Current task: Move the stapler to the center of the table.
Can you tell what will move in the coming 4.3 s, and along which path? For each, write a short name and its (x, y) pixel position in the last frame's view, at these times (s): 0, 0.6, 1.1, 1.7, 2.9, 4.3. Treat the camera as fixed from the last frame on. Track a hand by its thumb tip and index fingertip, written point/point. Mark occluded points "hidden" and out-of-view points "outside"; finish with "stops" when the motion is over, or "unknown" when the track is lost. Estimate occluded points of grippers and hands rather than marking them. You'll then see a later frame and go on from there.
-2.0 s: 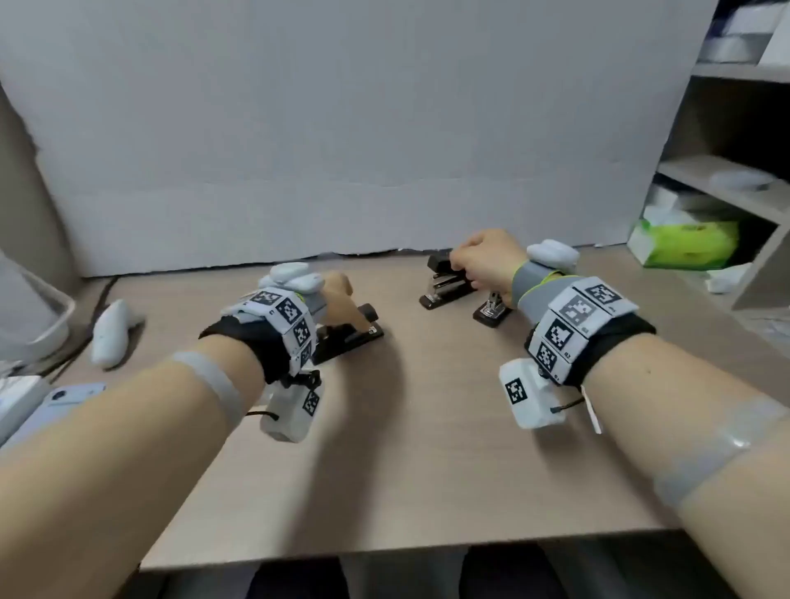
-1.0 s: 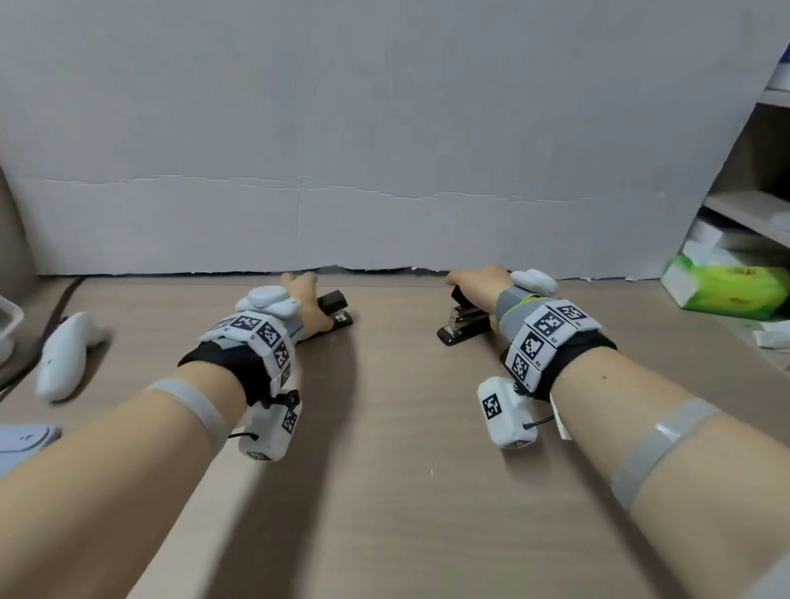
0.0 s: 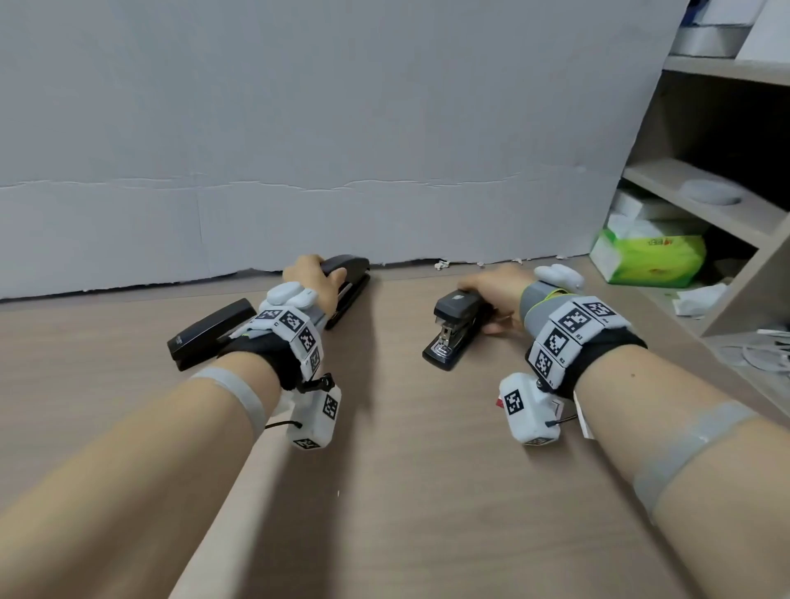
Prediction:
dark gray stapler: (456, 327) (413, 357) (387, 347) (382, 315) (333, 322) (321, 352)
left hand: (342, 272)/(330, 284) (426, 349)/(411, 343) (359, 368)/(375, 330) (374, 259)/(366, 285) (307, 213)/(311, 266) (245, 288)/(249, 290)
right hand: (454, 290)/(463, 294) (475, 350)/(466, 357) (446, 345)/(430, 343) (387, 312)/(382, 315) (389, 305)/(384, 318) (401, 386)/(397, 352)

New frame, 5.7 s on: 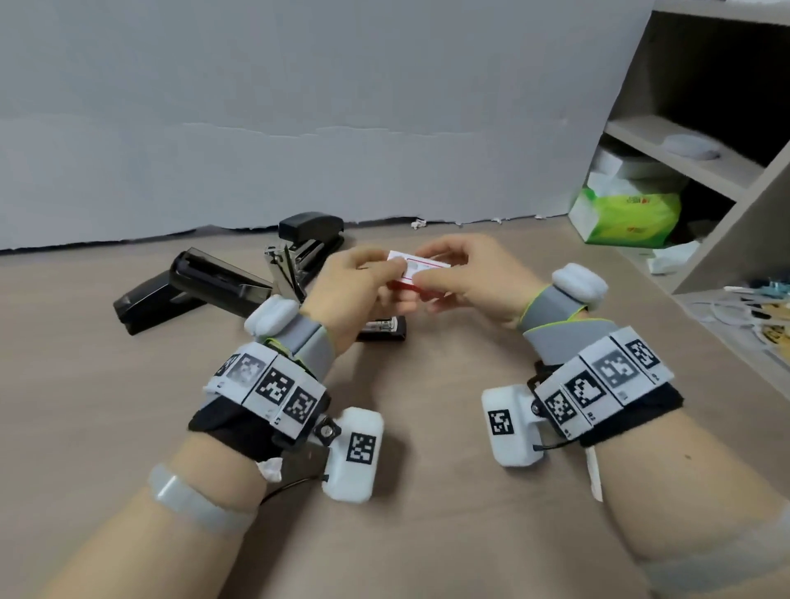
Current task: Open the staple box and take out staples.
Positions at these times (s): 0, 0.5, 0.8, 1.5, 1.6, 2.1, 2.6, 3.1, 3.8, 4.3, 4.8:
red and white staple box: (417, 269) (385, 238) (383, 246) (410, 259) (411, 260) (420, 259) (426, 249) (427, 240) (409, 242) (428, 237) (457, 255)
silver strip of staples: hidden hidden hidden hidden hidden hidden hidden hidden hidden (377, 212) (394, 228)
left hand: (402, 265)/(406, 264) (377, 232)/(373, 213) (400, 243)/(375, 215) (383, 259)/(388, 257) (382, 260)/(387, 258) (380, 251)/(392, 256) (366, 260)/(389, 242) (386, 236)/(382, 241) (380, 239)/(382, 249) (380, 218)/(382, 228) (393, 233)/(382, 218)
right hand: (416, 281)/(416, 264) (410, 254)/(398, 236) (409, 266)/(407, 248) (425, 257)/(425, 246) (428, 260)/(430, 247) (437, 259)/(438, 244) (442, 252)/(438, 241) (442, 244)/(443, 228) (424, 247)/(429, 229) (440, 240)/(448, 228) (468, 259)/(472, 244)

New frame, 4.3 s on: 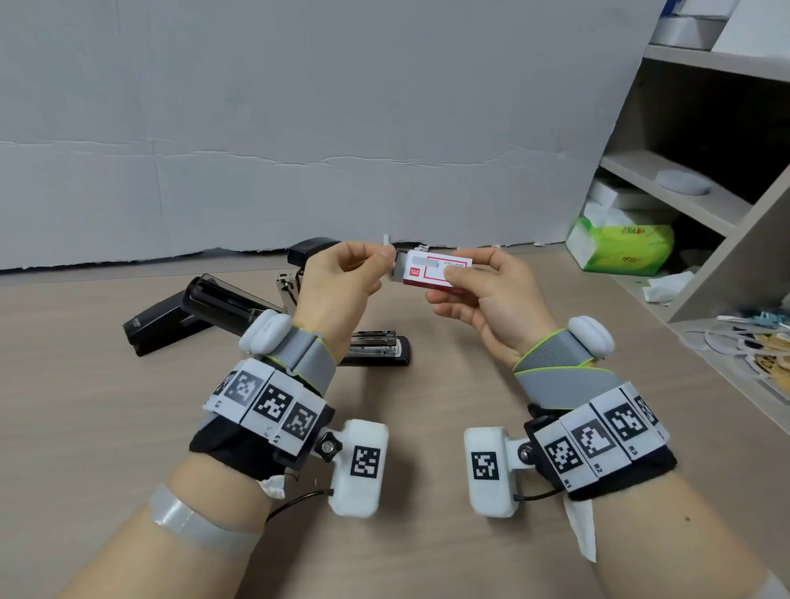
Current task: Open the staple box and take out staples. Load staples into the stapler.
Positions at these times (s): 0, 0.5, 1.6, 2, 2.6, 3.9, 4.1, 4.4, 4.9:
dark gray stapler: (272, 316) (272, 316) (272, 316) (272, 316) (272, 316) (301, 335) stops
red and white staple box: (436, 269) (462, 285) (491, 340) (486, 353) (476, 362) stops
silver strip of staples: (386, 243) (401, 258) (425, 290) (434, 301) (395, 303) (344, 336) (340, 338) (343, 337) (347, 338)
left hand: (389, 248)/(391, 258) (401, 263)/(391, 248) (433, 294)/(441, 303) (448, 304)/(443, 292) (394, 316)/(387, 280) (216, 264)/(220, 265) stops
right hand: (446, 270)/(454, 259) (472, 288)/(476, 273) (502, 336)/(502, 324) (492, 356)/(500, 351) (394, 314)/(397, 297) (353, 340)/(346, 335) (349, 342)/(344, 335) (353, 343)/(355, 337) (356, 348)/(350, 331)

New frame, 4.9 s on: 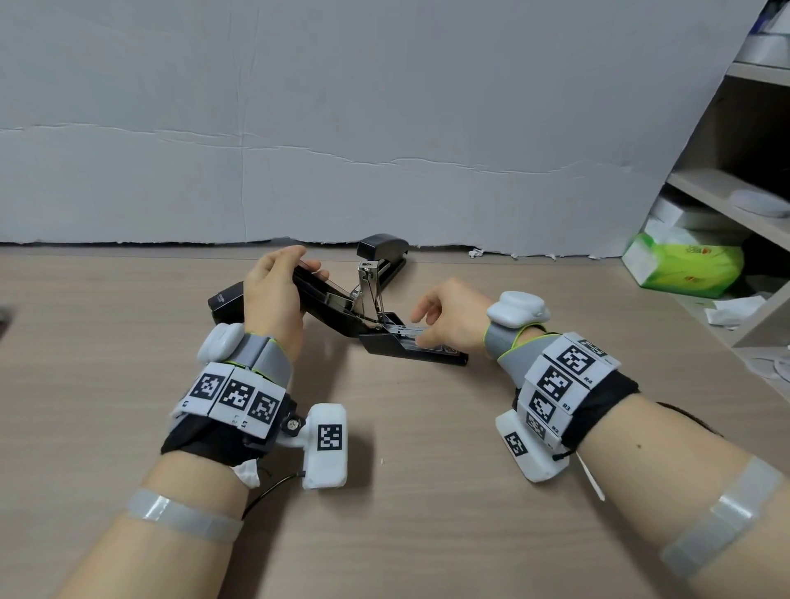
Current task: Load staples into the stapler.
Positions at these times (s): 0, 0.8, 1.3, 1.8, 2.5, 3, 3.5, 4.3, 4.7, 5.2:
dark gray stapler: (368, 324) (368, 324) (372, 325) (443, 332) stops
red and white staple box: (541, 364) (541, 364) (541, 364) (537, 359) (555, 345) (548, 338) (549, 339) (540, 345) (528, 366) (525, 369)
silver strip of staples: (411, 331) (415, 333) (434, 333) hidden hidden hidden hidden hidden hidden hidden
silver strip of staples: hidden hidden hidden hidden hidden hidden hidden (527, 329) (515, 294) (531, 291)
left hand: (302, 251)/(303, 251) (300, 251)/(305, 249) (300, 244)/(301, 248) (439, 207)/(439, 197) (516, 336)/(530, 335) (514, 329)/(528, 327) (521, 324)/(528, 317) (532, 307)/(531, 325) (507, 274)/(515, 298) (522, 271)/(534, 288)
right hand: (418, 341)/(413, 325) (467, 341)/(420, 335) (491, 326)/(460, 307) (558, 383)/(540, 359) (564, 364)/(556, 338) (560, 356)/(554, 330) (567, 360)/(563, 334) (565, 370)/(564, 342) (563, 389)/(558, 361) (543, 296)/(537, 298)

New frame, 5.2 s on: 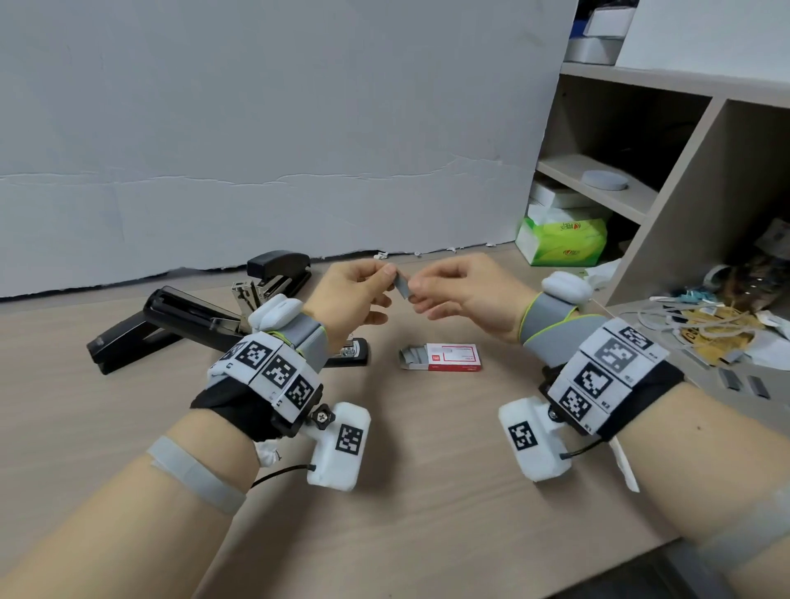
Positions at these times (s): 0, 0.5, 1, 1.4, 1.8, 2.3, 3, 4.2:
dark gray stapler: (237, 332) (237, 332) (237, 332) (172, 341) (166, 340) (164, 340) (183, 341) (296, 333)
silver strip of staples: (402, 285) (349, 276) (305, 326) (301, 336) (297, 342) (301, 342) (308, 342) hidden
left hand: (392, 267)/(405, 281) (323, 243)/(333, 242) (122, 262)/(125, 246) (168, 277)/(177, 275) (175, 283)/(187, 278) (176, 279)/(183, 274) (163, 292)/(181, 273) (341, 304)/(329, 305)
right hand: (411, 288)/(411, 291) (353, 288)/(351, 277) (310, 334)/(305, 329) (306, 339)/(303, 332) (307, 343)/(303, 339) (309, 345)/(306, 341) (347, 343)/(316, 341) (341, 369)/(362, 349)

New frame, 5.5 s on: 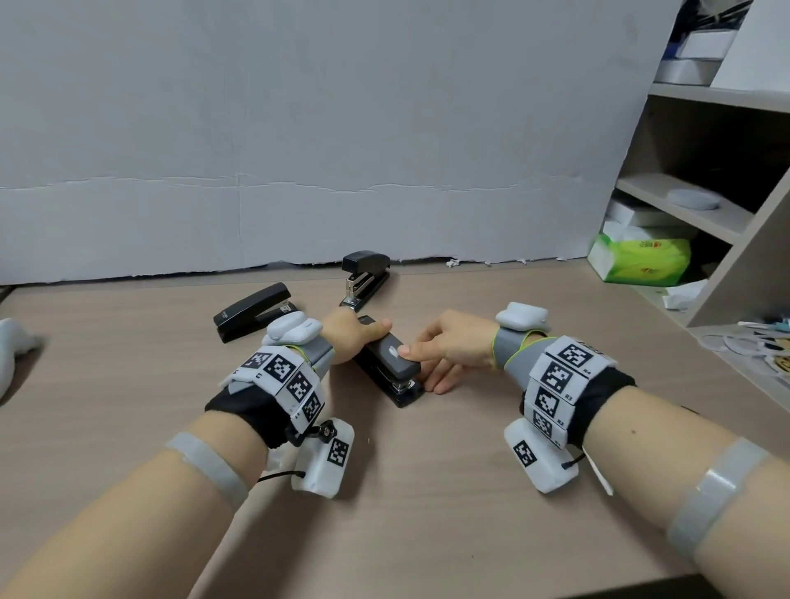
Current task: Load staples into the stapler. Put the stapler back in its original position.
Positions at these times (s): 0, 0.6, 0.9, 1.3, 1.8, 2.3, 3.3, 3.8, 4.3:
black curved stapler: (365, 277) (365, 277) (365, 277) (367, 275) (380, 305) (377, 339) (387, 340) stops
dark gray stapler: (389, 363) (385, 358) (413, 321) (447, 284) (437, 290) stops
left hand: (390, 320)/(361, 335) (370, 319)/(363, 344) (352, 294)/(350, 305) (372, 261)/(353, 270) (378, 293)/(376, 292) (359, 363)/(363, 342) (356, 372)/(346, 360) (339, 365)/(344, 344) (362, 325)/(373, 306)
right hand: (394, 354)/(409, 364) (369, 348)/(403, 347) (402, 308)/(436, 309) (441, 285)/(468, 289) (418, 264)/(417, 251) (368, 343)/(357, 314) (368, 332)/(371, 320) (432, 346)/(427, 351) (427, 352)/(431, 352)

